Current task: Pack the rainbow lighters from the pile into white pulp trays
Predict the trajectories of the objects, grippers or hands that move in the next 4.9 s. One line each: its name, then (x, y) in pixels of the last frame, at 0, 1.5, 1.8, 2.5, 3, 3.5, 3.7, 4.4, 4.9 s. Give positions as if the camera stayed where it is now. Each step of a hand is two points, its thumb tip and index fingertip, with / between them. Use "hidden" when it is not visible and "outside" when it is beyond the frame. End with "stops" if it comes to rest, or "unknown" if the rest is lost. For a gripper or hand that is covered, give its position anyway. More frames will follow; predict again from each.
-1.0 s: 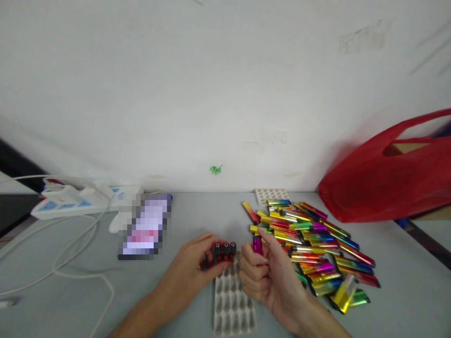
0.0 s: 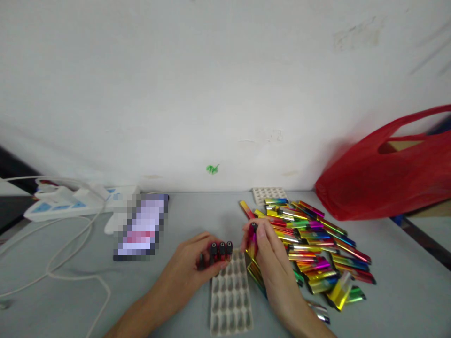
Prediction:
pink and gold lighter: (314, 224) (314, 224) (314, 224) (320, 216) (270, 232) (256, 236) (256, 242) (259, 241) (260, 240)
left hand: (228, 261)/(225, 258) (227, 260)/(224, 258) (226, 261)/(224, 258) (228, 261)/(225, 258) (227, 261)/(222, 261) (231, 265)/(228, 243) (230, 262)/(229, 247) (229, 260)/(231, 257) (229, 264)/(230, 260)

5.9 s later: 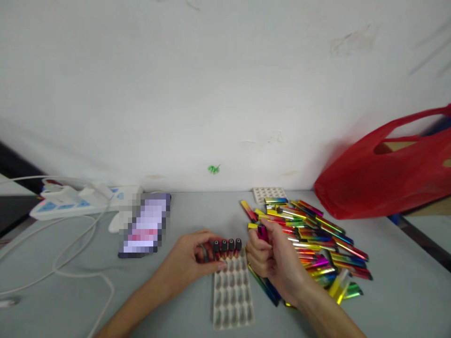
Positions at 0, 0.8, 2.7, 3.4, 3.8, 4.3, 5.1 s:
pink and gold lighter: (263, 234) (260, 226) (254, 227) (246, 238) (244, 244) (244, 245) (242, 239)
white pulp tray: (233, 290) (232, 289) (233, 290) (232, 290) (233, 289) (232, 289) (231, 280)
left hand: (229, 266)/(227, 250) (228, 266)/(227, 252) (228, 266)/(226, 252) (227, 265)/(225, 252) (227, 265)/(223, 254) (226, 265)/(224, 252) (226, 254)/(221, 244)
right hand: (259, 218)/(268, 250) (265, 211)/(257, 235) (259, 217)/(248, 225) (248, 224)/(244, 229) (243, 230)/(240, 232) (250, 225)/(243, 240) (269, 262)/(276, 270)

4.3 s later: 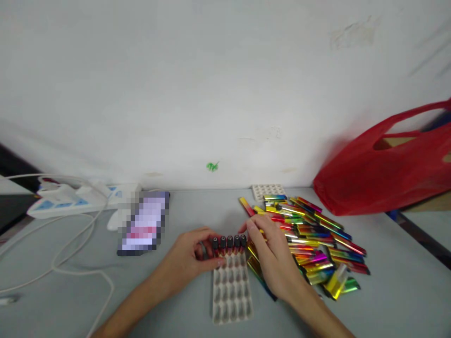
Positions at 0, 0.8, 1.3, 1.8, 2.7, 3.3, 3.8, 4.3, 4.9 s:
blue and gold lighter: (260, 279) (260, 279) (264, 279) (263, 257) (263, 215) (262, 223) stops
white pulp tray: (231, 285) (230, 276) stops
left hand: (225, 261)/(223, 249) (225, 251)/(220, 241) (225, 251)/(221, 240) (226, 251)/(219, 243) (227, 252)/(218, 247) (226, 251)/(219, 243) stops
right hand: (249, 222)/(242, 237) (267, 259)/(274, 266) (270, 282)/(276, 289) unknown

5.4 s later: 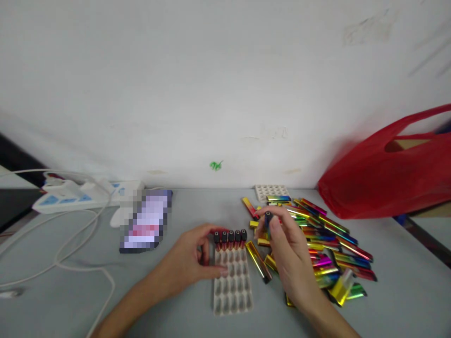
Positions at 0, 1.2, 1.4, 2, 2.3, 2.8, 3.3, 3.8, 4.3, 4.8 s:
blue and gold lighter: (267, 224) (226, 260) (225, 259) (217, 253) stops
blue and gold lighter: (279, 198) (279, 198) (279, 198) (279, 198) (279, 198) (276, 198) (272, 197) (272, 199) (273, 194) (266, 208)
left hand: (230, 273)/(227, 235) (228, 270)/(227, 246) (232, 269)/(227, 248) (231, 269)/(226, 249) (231, 271)/(226, 248) (230, 272)/(226, 247) (230, 272)/(224, 249) (231, 271)/(222, 251) (231, 272)/(222, 251) (230, 272)/(228, 242)
right hand: (271, 218)/(258, 215) (222, 279)/(216, 256) (222, 275)/(217, 255) (226, 269)/(217, 248) (253, 233)/(248, 228) (280, 204)/(274, 204) (281, 209)/(267, 205) (279, 211)/(265, 205) (277, 208)/(262, 198) (262, 210)/(258, 206)

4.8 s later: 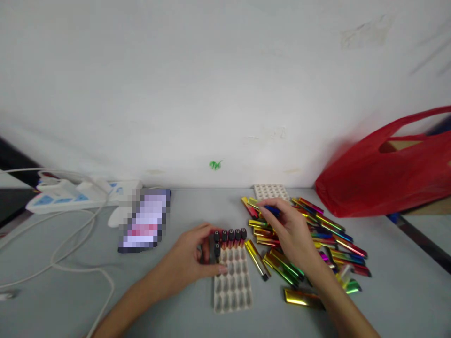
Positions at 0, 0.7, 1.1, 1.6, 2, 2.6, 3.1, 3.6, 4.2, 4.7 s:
blue and gold lighter: (265, 207) (264, 219) (267, 218) (268, 221) (269, 225) (268, 225) (267, 226) (266, 227) (263, 228) (262, 227)
left hand: (230, 271)/(227, 241) (231, 270)/(224, 248) (230, 271)/(227, 246) (229, 270)/(227, 245) (230, 271)/(226, 244) (229, 270)/(226, 246) (229, 270)/(227, 243) (230, 269)/(227, 243) (231, 270)/(229, 242) (232, 280)/(230, 240)
right hand: (262, 209)/(257, 206) (262, 207)/(258, 220) (267, 205)/(257, 220) (269, 205)/(267, 233) (265, 211)/(272, 239) (266, 209)/(270, 238) (263, 214)/(269, 239) (262, 216)/(268, 240) (264, 208)/(256, 234) (262, 209)/(256, 235)

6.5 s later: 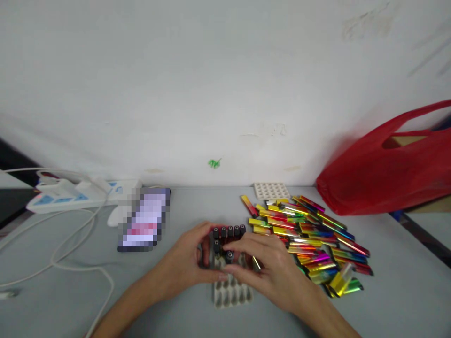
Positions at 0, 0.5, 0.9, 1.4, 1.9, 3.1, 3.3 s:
blue and gold lighter: (229, 256) (223, 247) stops
blue and gold lighter: hidden hidden hidden (321, 226) (325, 218) (353, 211) (356, 211)
left hand: (231, 279)/(229, 236) (230, 264)/(227, 241) (229, 260)/(223, 244) (227, 263)/(221, 248) stops
right hand: (225, 272)/(222, 254) (231, 253)/(226, 240) (238, 243)/(230, 236) (307, 227)/(307, 223) (317, 219)/(319, 218) (345, 200)/(347, 220) (344, 206)/(353, 217)

